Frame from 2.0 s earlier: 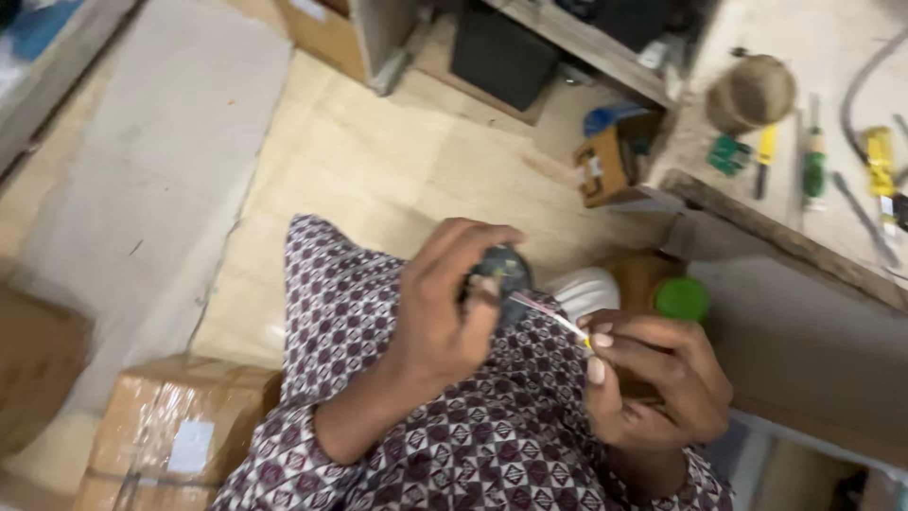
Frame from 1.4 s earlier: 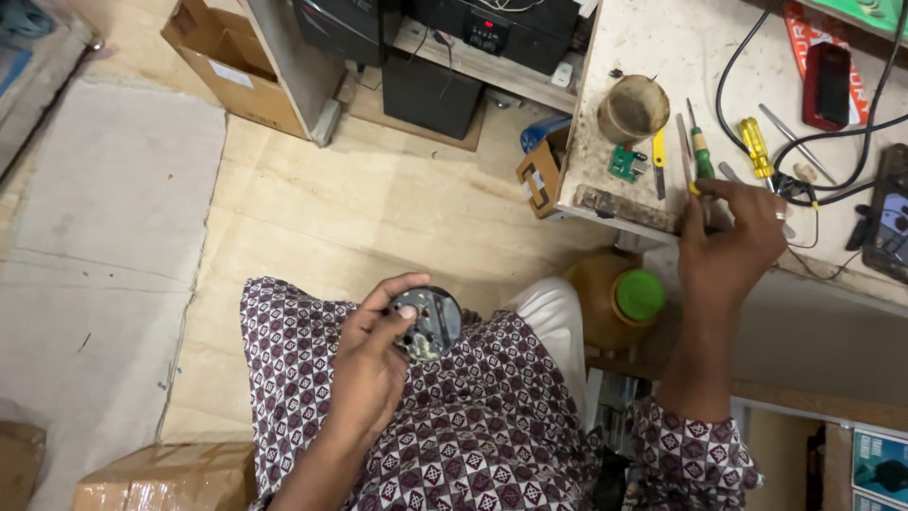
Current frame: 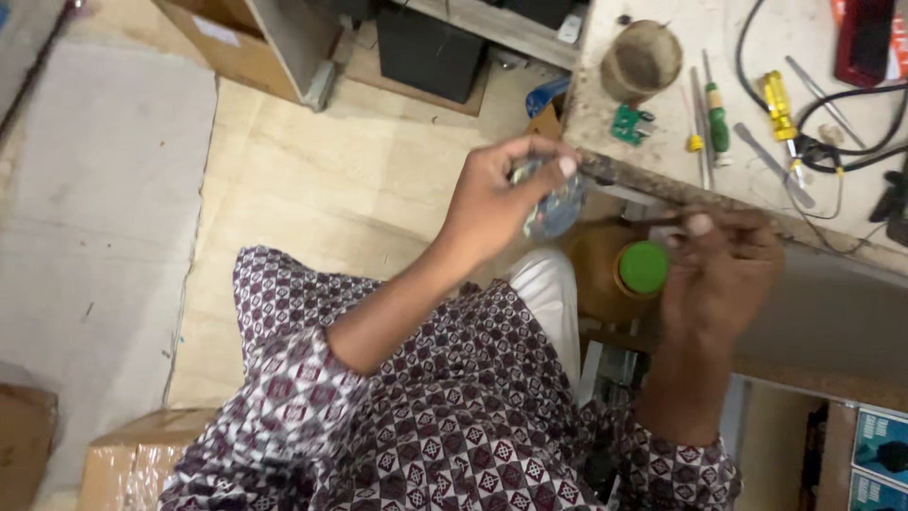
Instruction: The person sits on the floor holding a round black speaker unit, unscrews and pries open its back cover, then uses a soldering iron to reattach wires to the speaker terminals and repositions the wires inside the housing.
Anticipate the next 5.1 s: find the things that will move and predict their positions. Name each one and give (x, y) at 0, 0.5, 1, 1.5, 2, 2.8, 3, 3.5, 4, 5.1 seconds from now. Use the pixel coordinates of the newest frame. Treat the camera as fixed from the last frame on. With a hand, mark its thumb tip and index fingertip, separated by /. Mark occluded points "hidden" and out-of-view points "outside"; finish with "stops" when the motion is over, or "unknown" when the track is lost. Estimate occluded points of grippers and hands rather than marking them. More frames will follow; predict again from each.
round black speaker housing: (549, 197) (555, 159) (563, 159) (567, 162) (569, 162) stops
yellow-handled craft knife: (672, 220) (680, 190) (666, 168) (621, 150) (615, 153) stops
left hand: (566, 172)/(570, 164) (581, 132)/(577, 133) (591, 134)/(582, 138) (593, 134)/(588, 135) (596, 134)/(587, 134) (598, 134)/(587, 131) stops
right hand: (704, 213)/(728, 216) (658, 179)/(667, 172) (639, 171)/(640, 161) (628, 160)/(631, 150) (614, 165)/(625, 171) (627, 169)/(630, 174) (633, 166)/(627, 167) (630, 162)/(621, 159) (647, 163)/(628, 164) (641, 169)/(637, 165)

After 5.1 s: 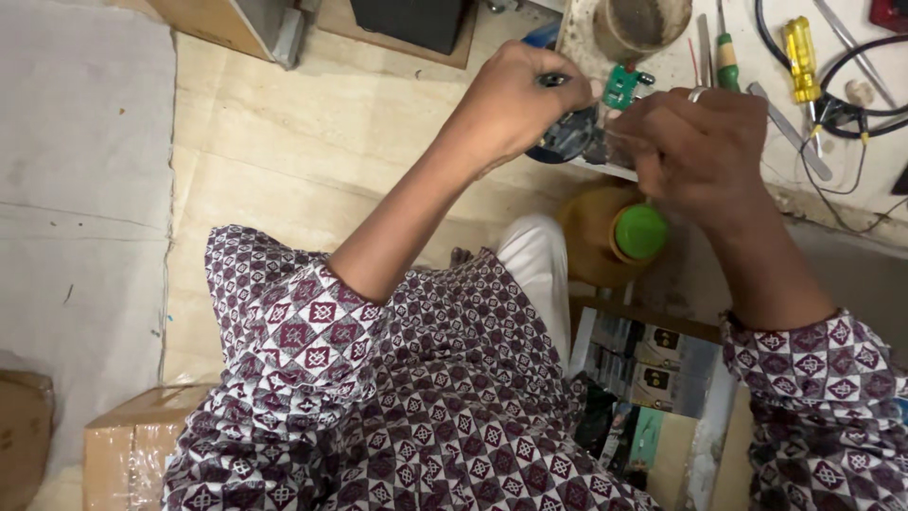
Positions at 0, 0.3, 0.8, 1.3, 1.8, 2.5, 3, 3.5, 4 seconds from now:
yellow-handled craft knife: (600, 128) (588, 131) (590, 115) (610, 126) (609, 126) (602, 122) (597, 122) (651, 134) (675, 151)
left hand: (588, 90)/(580, 84) (591, 88)/(583, 88) (588, 92)/(584, 92) (582, 92)/(580, 93) (586, 90)/(576, 92) (585, 96)/(580, 95) (582, 94)/(576, 94) (585, 92)/(574, 93) (570, 81)/(571, 84)
right hand: (640, 138)/(635, 134) (645, 136)/(620, 133) (642, 130)/(626, 126) (638, 122)/(626, 120) (637, 134)/(625, 125) (634, 137)/(626, 128) (641, 135)/(625, 127) (628, 126)/(619, 124) (610, 118)/(611, 109)

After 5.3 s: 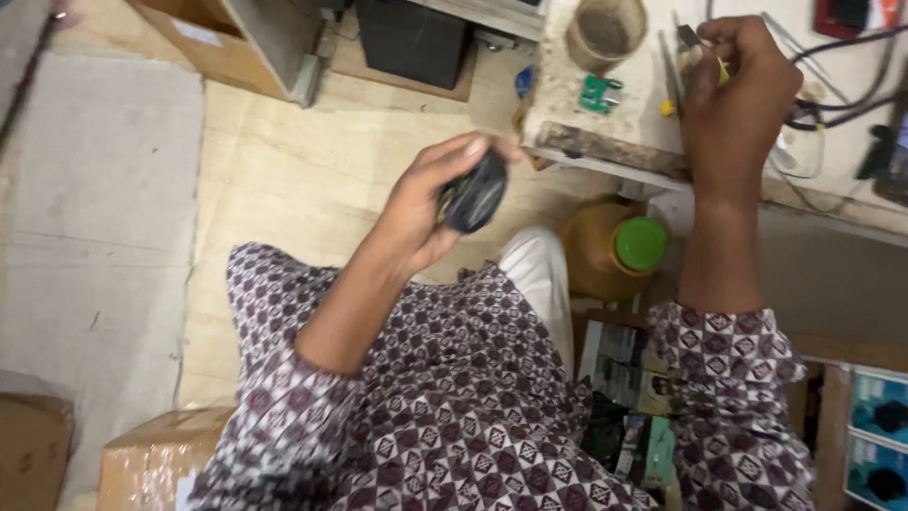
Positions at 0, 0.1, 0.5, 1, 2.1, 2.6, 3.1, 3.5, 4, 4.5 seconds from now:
round black speaker housing: (474, 189) (458, 212) (435, 259) (420, 264) (382, 275) (389, 280) (405, 287) (408, 290) (408, 292) (418, 294)
yellow connector with red and white wires: (667, 106) (667, 106) (667, 106) (648, 107) (353, 301) (380, 304) (382, 289) (371, 293) (381, 293) (384, 291)
yellow-handled craft knife: (712, 61) (757, 52) (711, 76) (637, 84) stops
left hand: (472, 143)/(502, 150) (458, 163)/(490, 170) (420, 219)/(450, 219) (392, 229)/(427, 217) (371, 249)/(387, 223) (389, 259)/(390, 231) (410, 268)/(404, 239) (410, 267)/(410, 240) (414, 271)/(411, 242) (421, 275)/(414, 247)
right hand: (709, 53)/(710, 39) (735, 47)/(730, 26) (713, 78)/(715, 76) (697, 129)/(701, 115) (444, 277)/(467, 269) (447, 285)/(473, 271) (427, 283)/(450, 259) (439, 281)/(450, 265) (448, 279)/(454, 265) (448, 275)/(462, 265)

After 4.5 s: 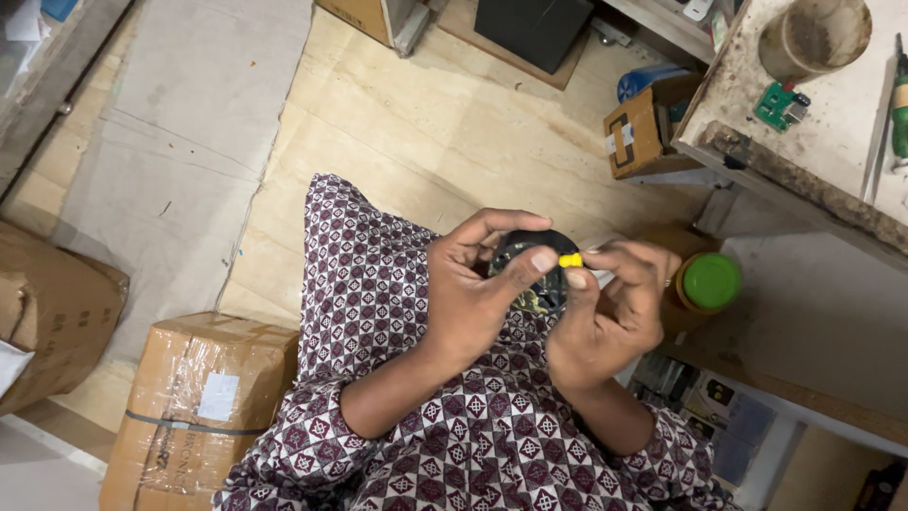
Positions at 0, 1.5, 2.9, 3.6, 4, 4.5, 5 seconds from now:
round black speaker housing: (535, 273) (517, 279) (507, 290) (451, 279) (473, 250) (471, 262) (478, 255)
yellow connector with red and white wires: (570, 260) (550, 268) (530, 282) (499, 269) (482, 262) (486, 260) (494, 251)
left hand: (546, 254)/(542, 224) (532, 249)/(535, 230) (529, 240)/(536, 221) (453, 190)/(498, 262) (418, 191)/(491, 191) (461, 234)/(482, 234) (463, 222)/(479, 235)
right hand: (573, 261)/(588, 255) (554, 274)/(567, 271) (540, 290)/(540, 232) (468, 304)/(471, 271) (499, 241)/(511, 215) (513, 239)/(508, 226) (523, 224)/(513, 219)

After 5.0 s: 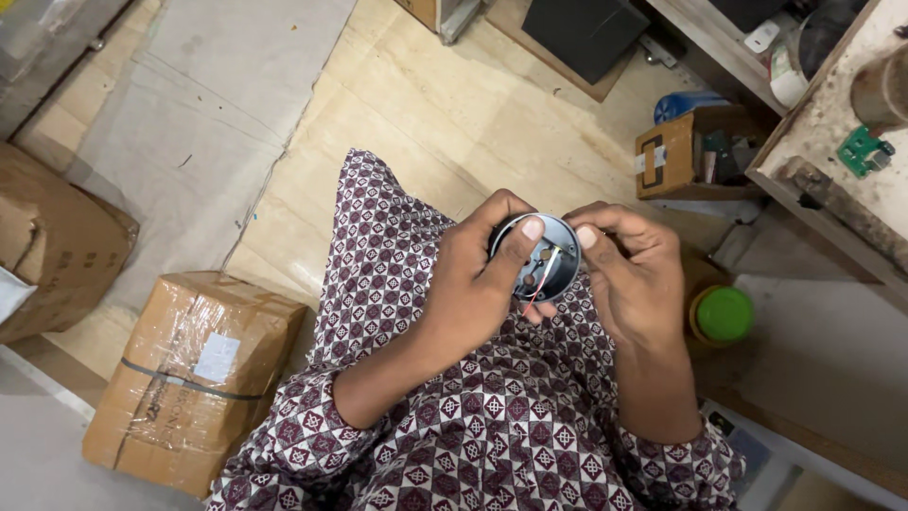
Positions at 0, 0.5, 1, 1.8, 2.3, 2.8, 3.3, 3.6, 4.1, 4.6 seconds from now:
round black speaker housing: (536, 257) (535, 257) (539, 254) (563, 260) (575, 299) (570, 355) (575, 385) (568, 379) (556, 352) (565, 279)
yellow connector with red and white wires: (555, 255) (554, 253) (558, 253) (585, 268) (625, 297) (621, 349) (623, 372) (621, 367) (608, 339) (590, 277)
left hand: (535, 221)/(544, 237) (533, 216)/(546, 234) (537, 216)/(549, 233) (579, 243)/(583, 245) (592, 318)/(591, 279) (595, 374)/(597, 326) (601, 406)/(595, 358) (601, 406)/(599, 354) (584, 368)/(583, 328) (581, 280)/(588, 258)
right hand: (583, 233)/(573, 226) (579, 238)/(571, 230) (582, 240)/(576, 235) (623, 252)/(614, 238) (603, 308)/(637, 283) (602, 354)/(646, 339) (602, 378)/(644, 360) (614, 364)/(641, 361) (602, 352)/(625, 339) (616, 277)/(617, 265)

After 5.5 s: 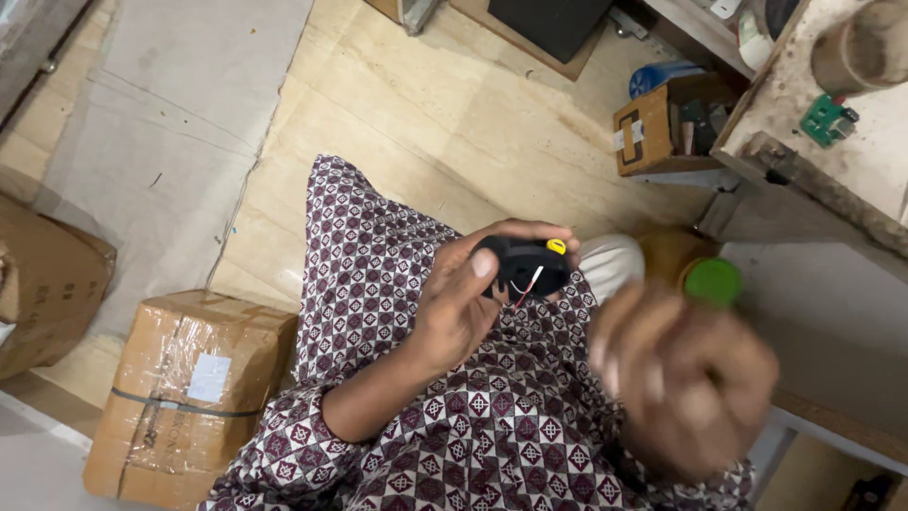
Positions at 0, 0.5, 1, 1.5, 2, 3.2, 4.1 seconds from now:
round black speaker housing: (522, 267) (517, 296) (518, 318) (530, 330) (540, 327) (546, 289) (597, 307)
yellow connector with red and white wires: (556, 247) (550, 274) (555, 306) (570, 305) (574, 307) (580, 280) hidden
left hand: (485, 249)/(558, 230) (514, 331)/(552, 248) (534, 356)/(532, 268) (557, 354)/(567, 282) (557, 353)/(575, 292) (528, 310)/(570, 269) (619, 333)/(638, 265)

